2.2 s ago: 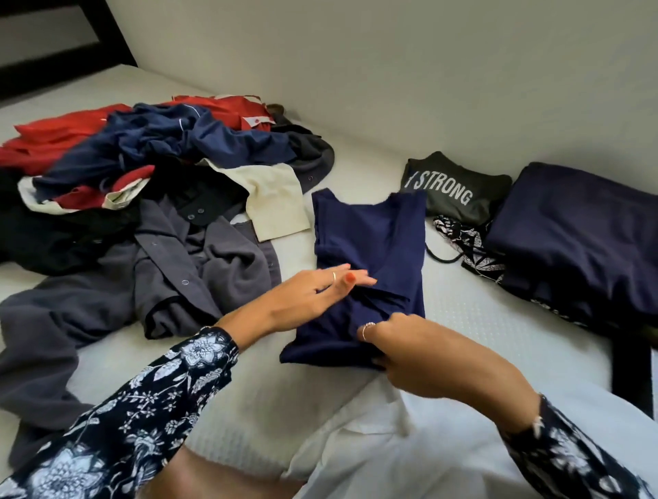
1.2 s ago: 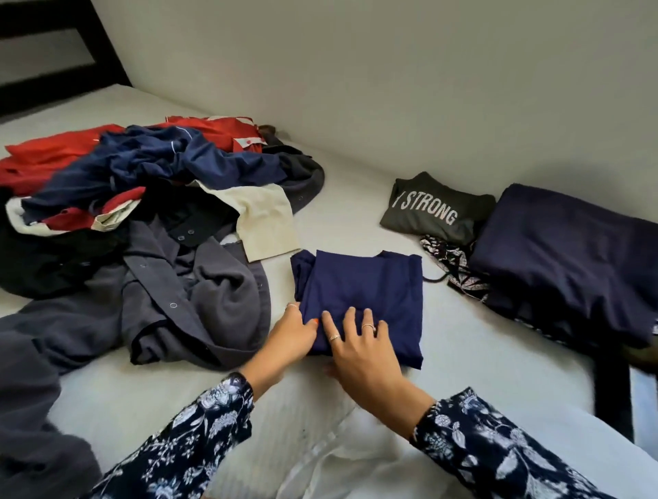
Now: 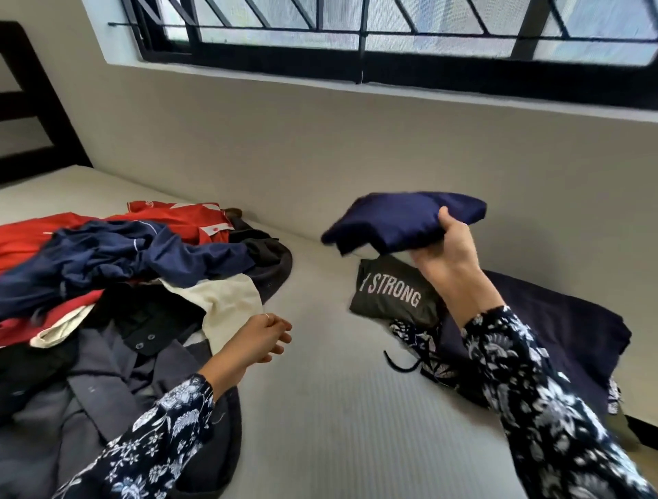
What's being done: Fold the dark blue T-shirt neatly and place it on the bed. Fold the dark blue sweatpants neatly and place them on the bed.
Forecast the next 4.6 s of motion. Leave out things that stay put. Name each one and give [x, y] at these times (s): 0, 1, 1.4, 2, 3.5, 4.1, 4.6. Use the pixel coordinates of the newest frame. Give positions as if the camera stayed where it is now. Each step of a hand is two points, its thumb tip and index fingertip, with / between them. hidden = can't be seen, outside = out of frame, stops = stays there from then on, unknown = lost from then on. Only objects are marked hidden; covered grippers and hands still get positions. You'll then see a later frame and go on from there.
dark blue T-shirt: [403, 220] [402, 286] stops
dark blue sweatpants with white piping: [118, 257] [118, 257] [118, 257] [118, 257] [263, 397] [271, 460] [238, 472]
left hand: [282, 321]/[293, 327] [129, 403]/[138, 384] [27, 377]/[30, 358] [125, 306]/[104, 278] [189, 382]/[167, 372] [149, 473]/outside [161, 353]/[136, 398]
right hand: [440, 209]/[420, 209] [327, 344]/[316, 351] [268, 332]/[260, 342] [181, 282]/[193, 265] [389, 441]/[438, 436] [270, 363]/[279, 344] [212, 366]/[226, 349]

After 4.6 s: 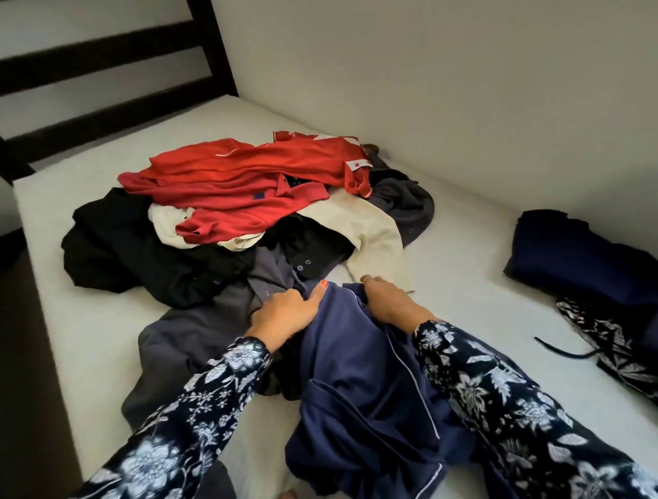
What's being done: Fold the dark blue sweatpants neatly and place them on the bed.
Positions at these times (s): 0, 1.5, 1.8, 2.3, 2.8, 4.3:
dark blue sweatpants with white piping: [375, 396] outside outside outside outside outside

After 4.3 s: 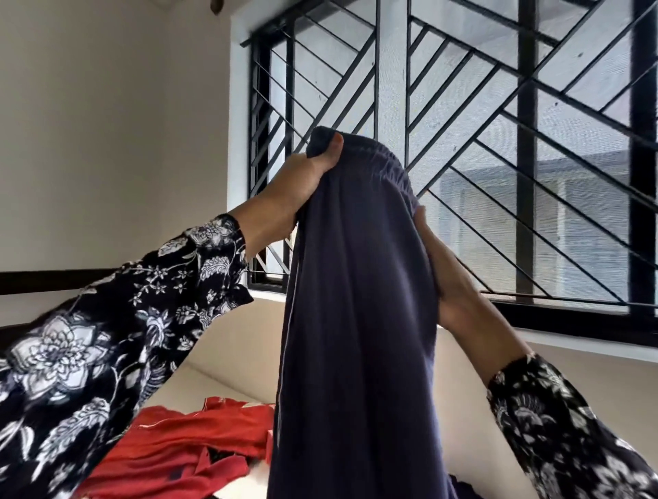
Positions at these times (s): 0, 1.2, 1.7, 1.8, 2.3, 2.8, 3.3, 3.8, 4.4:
dark blue sweatpants with white piping: [360, 329] [371, 285] outside outside outside outside outside outside outside
left hand: [346, 135]/[355, 163] [328, 191]/[324, 155] outside outside outside outside outside outside outside
right hand: [409, 205]/[367, 220] [410, 175]/[411, 158] unknown

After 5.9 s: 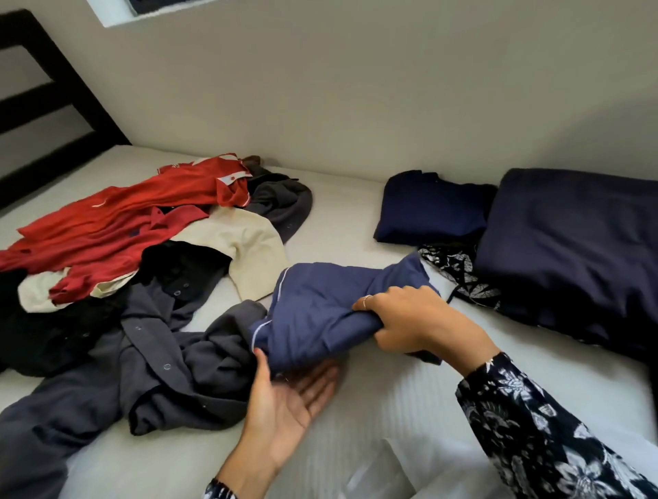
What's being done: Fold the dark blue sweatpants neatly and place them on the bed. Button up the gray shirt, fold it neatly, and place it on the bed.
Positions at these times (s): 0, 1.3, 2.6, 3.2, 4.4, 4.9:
dark blue sweatpants with white piping: [339, 309] outside [417, 337] stops
gray button-up shirt: [154, 365] [154, 365] [154, 365] [152, 372] [180, 389] hidden
left hand: [262, 344]/[316, 349] [546, 222]/[535, 215] [197, 323]/[194, 298] [71, 388]/[46, 377] [143, 319]/[162, 273] unknown
right hand: [374, 321]/[343, 297] [606, 319]/[620, 239] [338, 268]/[332, 266] [178, 381]/[179, 360] [190, 454]/[179, 415] unknown

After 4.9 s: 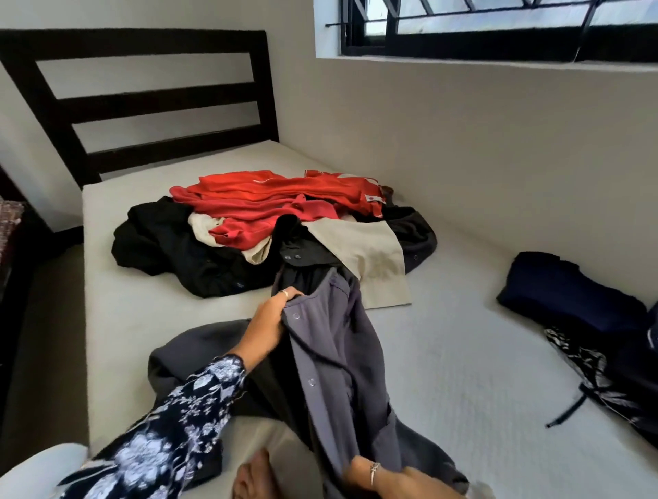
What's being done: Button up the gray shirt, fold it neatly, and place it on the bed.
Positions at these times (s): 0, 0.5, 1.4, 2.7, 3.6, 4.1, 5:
gray button-up shirt: hidden hidden [322, 380] [334, 362] [322, 373] [332, 257] outside
cream garment: [370, 255] [370, 255] [358, 244] [323, 202] stops

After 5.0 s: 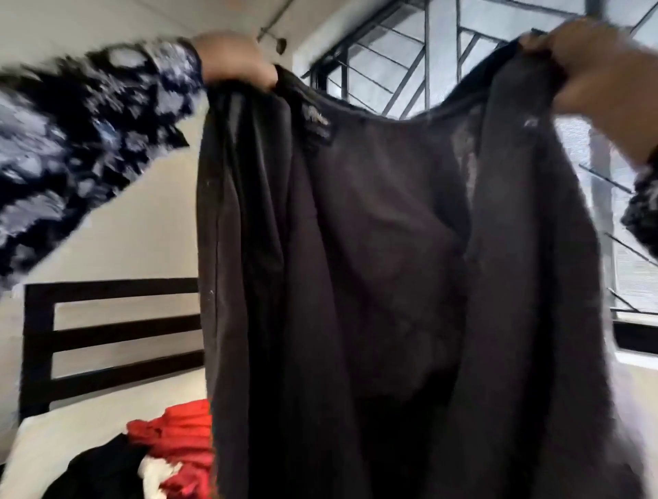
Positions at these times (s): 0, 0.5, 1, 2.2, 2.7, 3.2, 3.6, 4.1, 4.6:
gray button-up shirt: [396, 293] [380, 448] outside outside outside outside outside outside outside

